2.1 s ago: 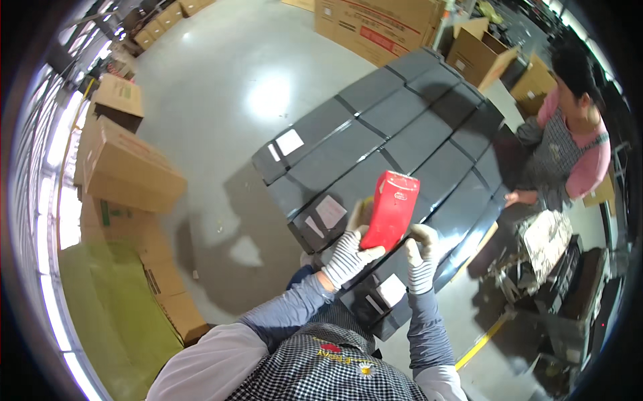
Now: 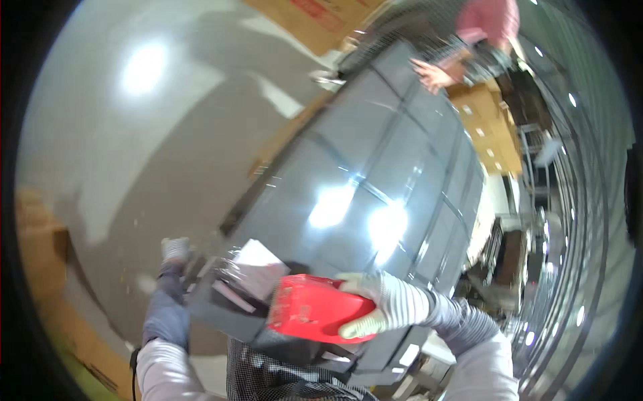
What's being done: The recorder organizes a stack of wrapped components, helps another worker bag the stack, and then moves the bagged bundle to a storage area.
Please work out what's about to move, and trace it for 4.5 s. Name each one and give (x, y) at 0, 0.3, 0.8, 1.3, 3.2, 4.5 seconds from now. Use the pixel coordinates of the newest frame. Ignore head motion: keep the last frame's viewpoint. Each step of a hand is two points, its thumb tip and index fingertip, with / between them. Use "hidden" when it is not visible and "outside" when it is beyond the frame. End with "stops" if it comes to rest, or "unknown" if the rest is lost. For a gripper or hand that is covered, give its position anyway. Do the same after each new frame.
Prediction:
red tape dispenser: (320, 309) (418, 339) (438, 341) (388, 325) (184, 231) (435, 345)
left hand: (187, 244)/(186, 242) (162, 351)/(152, 322) (390, 330)/(385, 322) (348, 356)/(342, 347) (169, 224)/(172, 218) (407, 344)/(415, 330)
right hand: (346, 337)/(341, 300) (431, 356)/(421, 329) (445, 349)/(439, 337) (401, 340)/(400, 334) (263, 256)/(241, 217) (437, 351)/(432, 331)

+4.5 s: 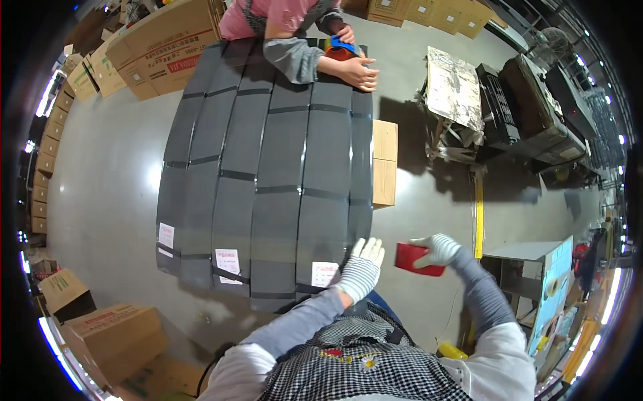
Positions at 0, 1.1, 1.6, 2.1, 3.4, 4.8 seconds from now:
red tape dispenser: (419, 260) (412, 145) hidden hidden hidden hidden
left hand: (376, 268)/(379, 248) (339, 209)/(317, 190) (279, 265)/(254, 256) outside outside outside
right hand: (417, 268)/(412, 242) (408, 153)/(408, 152) (311, 259)/(310, 237) (226, 345)/(214, 339) outside outside

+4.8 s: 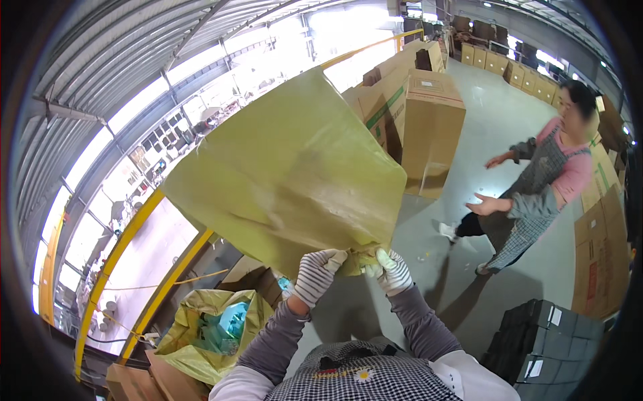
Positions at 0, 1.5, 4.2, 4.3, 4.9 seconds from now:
large green woven bag: (291, 175) (236, 376) outside outside (457, 396)
left hand: (342, 254)/(344, 257) (411, 367)/(408, 358) outside outside outside
right hand: (379, 249)/(369, 251) (396, 377)/(397, 364) outside outside outside

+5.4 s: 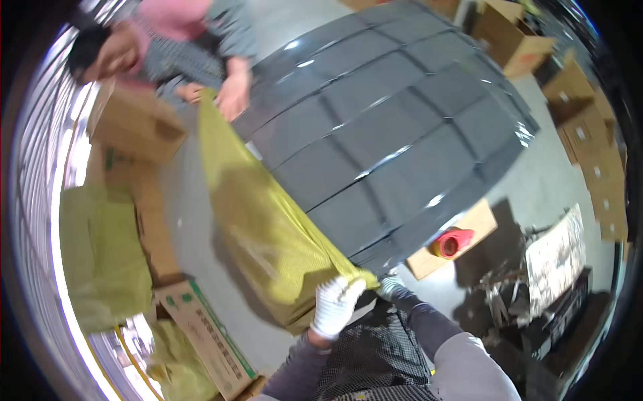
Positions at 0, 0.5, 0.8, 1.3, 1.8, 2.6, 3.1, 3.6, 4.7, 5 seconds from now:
stack of black wrapped components: (382, 135) (462, 97) (471, 45) (475, 45) (455, 51) (284, 205) (167, 226) (167, 226) (200, 154) hidden
large green woven bag: (266, 231) (352, 140) (339, 145) (341, 137) (281, 200) (382, 198) (328, 180) (132, 246) (182, 164) (140, 166)
left hand: (364, 284)/(364, 280) (479, 214)/(467, 225) (476, 216)/(472, 214) (464, 221)/(467, 218) (318, 245)/(331, 242) (339, 269)/(348, 269) (222, 274)/(232, 266) (132, 294)/(142, 301) (251, 263)/(257, 264) (143, 246)/(142, 237)
right hand: (371, 287)/(371, 279) (515, 200)/(507, 198) (509, 191)/(500, 189) (510, 185)/(502, 184) (486, 219)/(513, 190) (380, 254)/(384, 250) (348, 256)/(355, 242) (266, 361)/(276, 305) (182, 314)/(162, 269) (162, 240)/(153, 214)

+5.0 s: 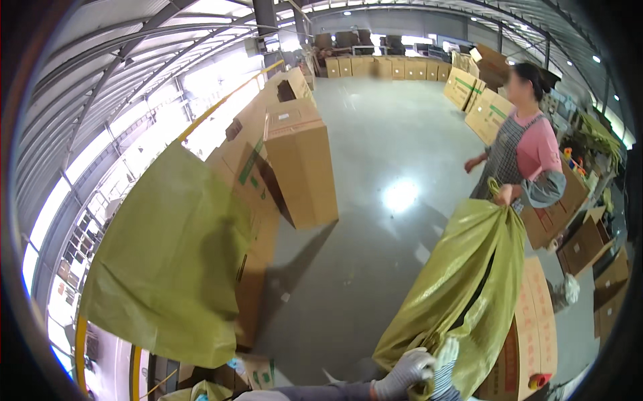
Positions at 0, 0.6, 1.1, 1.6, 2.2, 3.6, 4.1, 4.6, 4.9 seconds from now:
large green woven bag: (462, 296) (438, 201) (445, 161) (431, 131) (406, 94) (351, 70) (328, 61) (316, 65) (316, 67)
left hand: (430, 375)/(435, 366) (339, 169)/(342, 167) (370, 88)/(371, 86) (322, 94)/(322, 95) (312, 83)/(312, 84) (318, 60)/(318, 60) stops
right hand: (416, 368)/(444, 344) (396, 197)/(393, 203) (424, 162)/(418, 161) (400, 130)/(399, 134) (376, 91)/(375, 93) (335, 64)/(335, 66) (318, 54)/(318, 55) (314, 56)/(315, 56) (312, 59)/(312, 60)

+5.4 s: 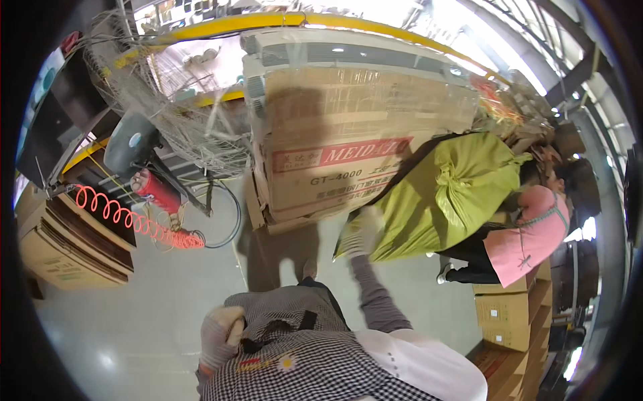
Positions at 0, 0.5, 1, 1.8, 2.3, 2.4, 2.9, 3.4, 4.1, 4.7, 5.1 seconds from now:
left hand: (239, 326)/(238, 316) outside (99, 392)/(96, 386) unknown
right hand: (344, 225)/(361, 212) (168, 328)/(166, 317) (132, 345)/(134, 336) outside outside outside outside outside stops

